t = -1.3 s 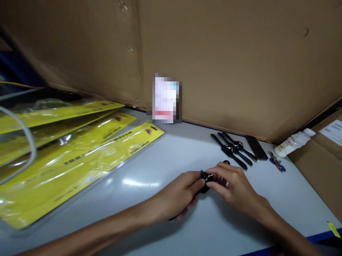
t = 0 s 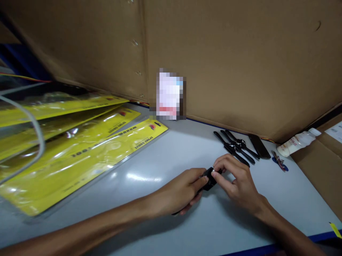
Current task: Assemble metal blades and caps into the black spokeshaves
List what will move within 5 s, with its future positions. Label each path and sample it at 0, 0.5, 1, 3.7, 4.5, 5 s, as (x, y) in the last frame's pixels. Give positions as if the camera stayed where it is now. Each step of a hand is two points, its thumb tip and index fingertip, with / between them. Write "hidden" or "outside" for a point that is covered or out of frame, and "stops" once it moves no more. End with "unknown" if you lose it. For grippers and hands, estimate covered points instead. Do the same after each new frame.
black spokeshave: (209, 178) (209, 178) (210, 180) (202, 174) (209, 171) (209, 175)
left hand: (213, 178)/(206, 188) (216, 174)/(204, 186) (215, 178)/(205, 188) (195, 174)/(190, 184) (207, 172)/(204, 179) (208, 174)/(210, 180)
right hand: (214, 171)/(215, 177) (216, 168)/(215, 174) (217, 174)/(215, 179) (205, 165)/(202, 168) (214, 160)/(214, 168) (212, 168)/(209, 173)

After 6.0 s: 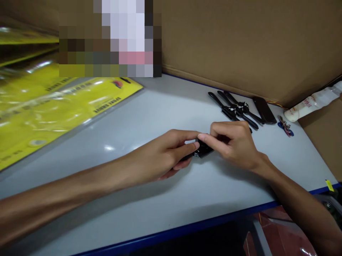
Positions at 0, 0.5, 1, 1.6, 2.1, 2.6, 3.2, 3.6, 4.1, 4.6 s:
right hand: (202, 131)/(217, 146) (200, 140)/(213, 151) (203, 145)/(206, 146) (207, 138)/(210, 149) (206, 140)/(215, 154) (205, 143)/(209, 152) (208, 141)/(199, 141) (205, 146)/(213, 157) (207, 144)/(207, 148) (204, 141)/(210, 148)

